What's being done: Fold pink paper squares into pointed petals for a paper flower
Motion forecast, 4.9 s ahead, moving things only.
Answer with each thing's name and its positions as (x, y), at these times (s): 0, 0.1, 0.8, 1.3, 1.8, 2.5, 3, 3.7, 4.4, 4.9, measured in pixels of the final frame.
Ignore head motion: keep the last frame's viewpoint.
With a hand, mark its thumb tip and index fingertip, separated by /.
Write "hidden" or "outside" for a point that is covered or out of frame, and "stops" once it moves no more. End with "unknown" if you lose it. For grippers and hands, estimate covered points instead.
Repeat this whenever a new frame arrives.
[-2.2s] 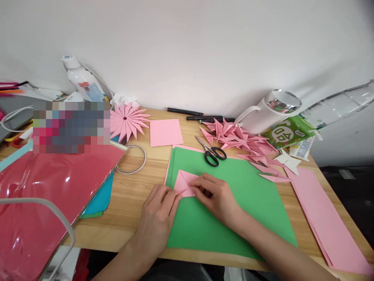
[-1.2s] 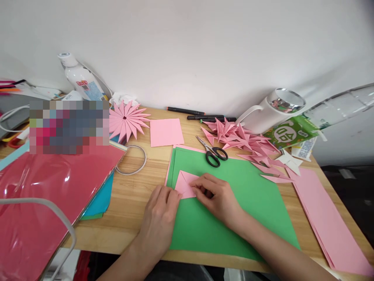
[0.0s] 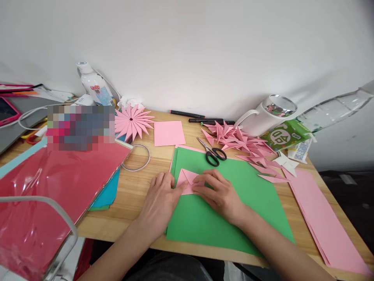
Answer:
left hand: (180, 189)/(188, 185) (181, 189)/(188, 186) (187, 224)/(189, 210) (191, 220)/(187, 203) (187, 191)/(191, 193) (188, 194)/(194, 182) (188, 193)/(191, 190) (184, 187)/(186, 192) (177, 197)/(193, 186) (179, 194)/(195, 187)
right hand: (198, 192)/(191, 191) (198, 198)/(187, 194) (195, 196)/(185, 197) (196, 195)/(186, 196) (201, 190)/(198, 189) (203, 187)/(205, 192) (197, 189)/(197, 187) (199, 188)/(200, 185) (200, 183)/(200, 187) (199, 182)/(200, 187)

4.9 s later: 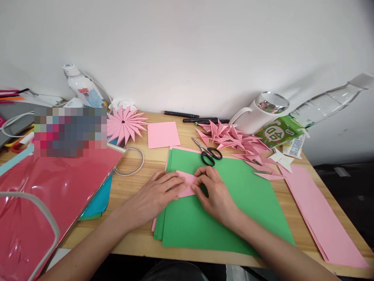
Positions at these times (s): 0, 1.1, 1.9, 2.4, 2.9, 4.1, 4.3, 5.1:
folded pink paper square: (186, 184) (187, 185) (187, 183) (186, 183) (185, 183) (186, 197) (185, 192) (187, 190)
left hand: (175, 198)/(190, 189) (178, 198)/(190, 194) (176, 196)/(181, 197) (173, 196)/(181, 198) (172, 197)/(175, 201) (172, 208)/(182, 197) (182, 212)/(184, 198) (183, 214)/(187, 196)
right hand: (195, 185)/(196, 190) (197, 190)/(200, 192) (190, 191)/(188, 194) (186, 194)/(186, 200) (181, 195)/(182, 203) (193, 187)/(185, 182) (195, 183)/(194, 185) (193, 179)/(188, 179)

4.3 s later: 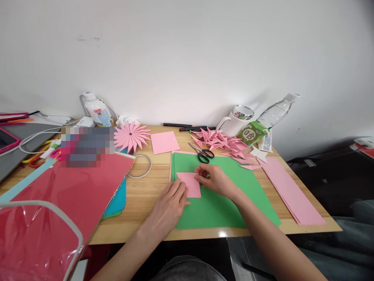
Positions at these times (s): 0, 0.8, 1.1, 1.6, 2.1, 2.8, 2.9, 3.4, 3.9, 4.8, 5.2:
right hand: (197, 177)/(196, 179) (195, 175)/(191, 175) (194, 175)/(186, 175) (192, 182)/(185, 183) (194, 184)/(191, 186) (194, 179)/(185, 178) (194, 179)/(186, 178) (193, 178)/(187, 179) (193, 178)/(188, 179) (198, 181)/(191, 181) (195, 180)/(188, 178)

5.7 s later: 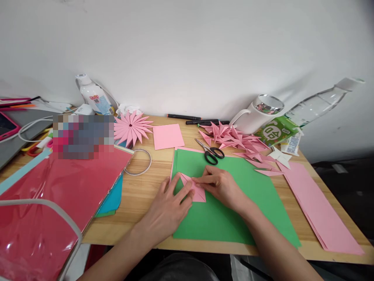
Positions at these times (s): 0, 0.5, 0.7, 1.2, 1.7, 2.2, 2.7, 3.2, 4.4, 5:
folded pink paper square: (195, 190) (195, 190) (195, 190) (195, 190) (195, 190) (195, 190) (195, 191) (194, 190) (193, 155) (192, 153)
left hand: (188, 205)/(193, 194) (186, 205)/(194, 193) (187, 206)/(194, 193) (187, 205)/(194, 193) (186, 204)/(194, 193) (189, 203)/(193, 195) (188, 202)/(193, 192) (188, 203)/(192, 192) (191, 160)/(186, 169) (189, 163)/(184, 171)
right hand: (198, 183)/(190, 181) (198, 182)/(189, 180) (198, 182)/(188, 180) (197, 183)/(189, 184) (197, 184)/(187, 184) (197, 185)/(186, 181) (198, 184)/(187, 184) (200, 192)/(191, 183) (189, 162)/(196, 144) (188, 153)/(191, 151)

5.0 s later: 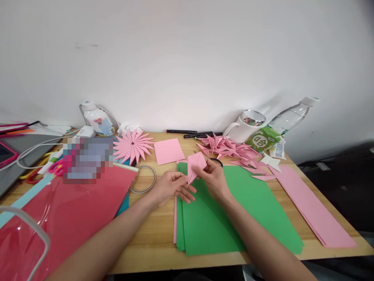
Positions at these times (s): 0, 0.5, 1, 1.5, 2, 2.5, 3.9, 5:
folded pink paper square: (195, 165) (196, 168) (189, 180) (189, 181) (189, 178) (189, 177) (193, 179) (202, 170)
left hand: (194, 176)/(190, 183) (194, 176)/(194, 182) (190, 176)/(186, 183) (190, 177)/(185, 183) (193, 177)/(185, 182) (192, 176)/(187, 180) (202, 190)/(200, 190) (199, 182)/(198, 193)
right hand: (192, 167)/(194, 164) (192, 170)/(194, 167) (188, 180)/(189, 175) (188, 179)/(190, 178) (189, 179)/(190, 174) (189, 177)/(191, 176) (192, 173)/(193, 176) (202, 164)/(200, 166)

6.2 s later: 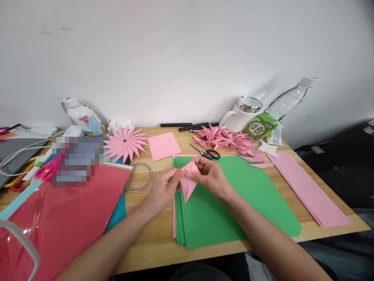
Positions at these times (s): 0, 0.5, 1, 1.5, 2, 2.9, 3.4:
folded pink paper square: (189, 180) (190, 177) (187, 175) (190, 170) (185, 174) stops
left hand: (185, 171)/(178, 186) (194, 181)/(187, 183) (194, 187)/(190, 196) (190, 175)/(185, 178) (182, 172)/(177, 168) (184, 171)/(184, 170) (181, 171)/(183, 173)
right hand: (185, 178)/(190, 169) (187, 177)/(191, 169) (186, 174)/(187, 170) (187, 175)/(192, 168) (187, 171)/(190, 170) stops

